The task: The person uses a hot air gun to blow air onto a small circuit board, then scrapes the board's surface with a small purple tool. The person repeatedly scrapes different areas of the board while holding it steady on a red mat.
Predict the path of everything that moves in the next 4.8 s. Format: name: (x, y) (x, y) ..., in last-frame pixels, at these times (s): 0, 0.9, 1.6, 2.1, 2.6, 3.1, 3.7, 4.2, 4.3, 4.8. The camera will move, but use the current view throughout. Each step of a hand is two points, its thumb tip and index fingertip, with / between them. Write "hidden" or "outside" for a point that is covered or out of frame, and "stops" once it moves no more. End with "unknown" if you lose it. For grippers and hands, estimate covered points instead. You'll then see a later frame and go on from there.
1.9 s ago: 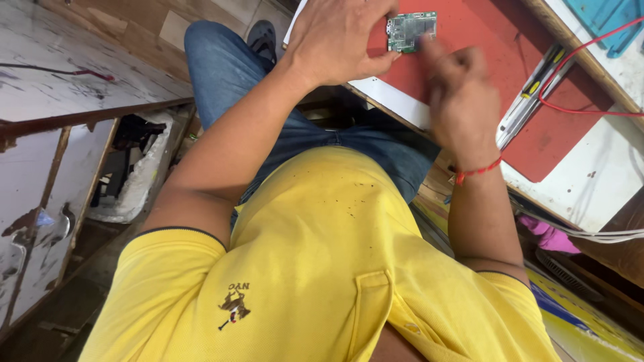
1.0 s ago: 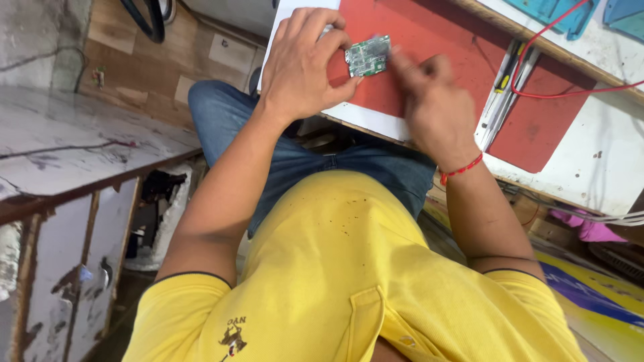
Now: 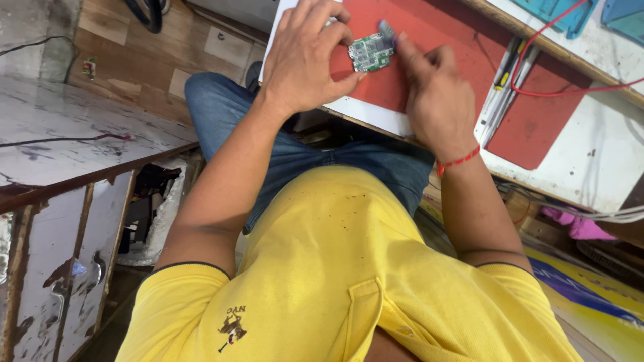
small purple toothbrush: (394, 38) (373, 65) (365, 49) (393, 39) (394, 37) (389, 49) (398, 38) (394, 37) (380, 51) (389, 39)
right hand: (413, 76)/(399, 40) (403, 91)/(382, 61) (394, 86)/(372, 57) (413, 74)/(399, 42) (414, 75)/(398, 42) (410, 86)/(392, 51) (417, 77)/(402, 41) (413, 75)/(399, 40) (405, 83)/(385, 52) (409, 75)/(397, 40)

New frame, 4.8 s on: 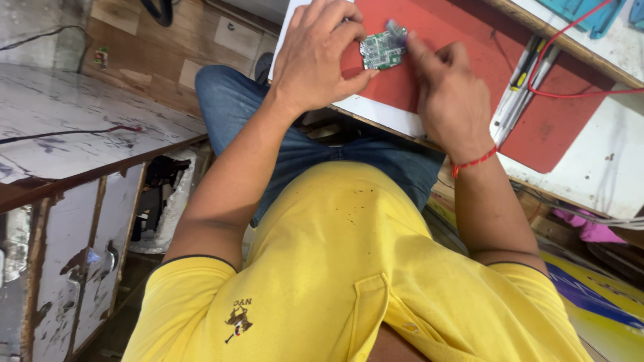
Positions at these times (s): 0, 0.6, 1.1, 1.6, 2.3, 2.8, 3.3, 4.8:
small purple toothbrush: (402, 37) (387, 50) (389, 54) (397, 48) (408, 30) (403, 47) (401, 53) (406, 42)
right hand: (422, 75)/(411, 39) (412, 81)/(395, 49) (410, 86)/(394, 54) (419, 82)/(399, 48) (423, 63)/(412, 33) (424, 87)/(414, 43) (422, 93)/(407, 48) (427, 85)/(412, 44)

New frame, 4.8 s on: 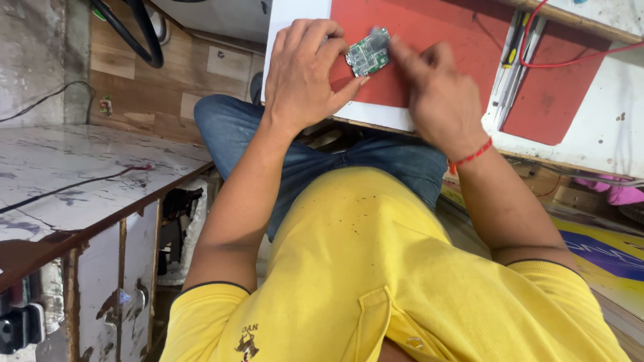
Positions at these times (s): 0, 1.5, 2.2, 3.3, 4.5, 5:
small purple toothbrush: (387, 42) (381, 53) (364, 70) (378, 57) (387, 47) (385, 41)
left hand: (362, 82)/(344, 51) (359, 86)/(337, 64) (357, 84)/(342, 51) (359, 83)/(340, 57) stops
right hand: (417, 80)/(394, 43) (409, 89)/(386, 54) (399, 98)/(375, 69) (408, 89)/(383, 57) (412, 80)/(392, 47) (411, 71)/(393, 44)

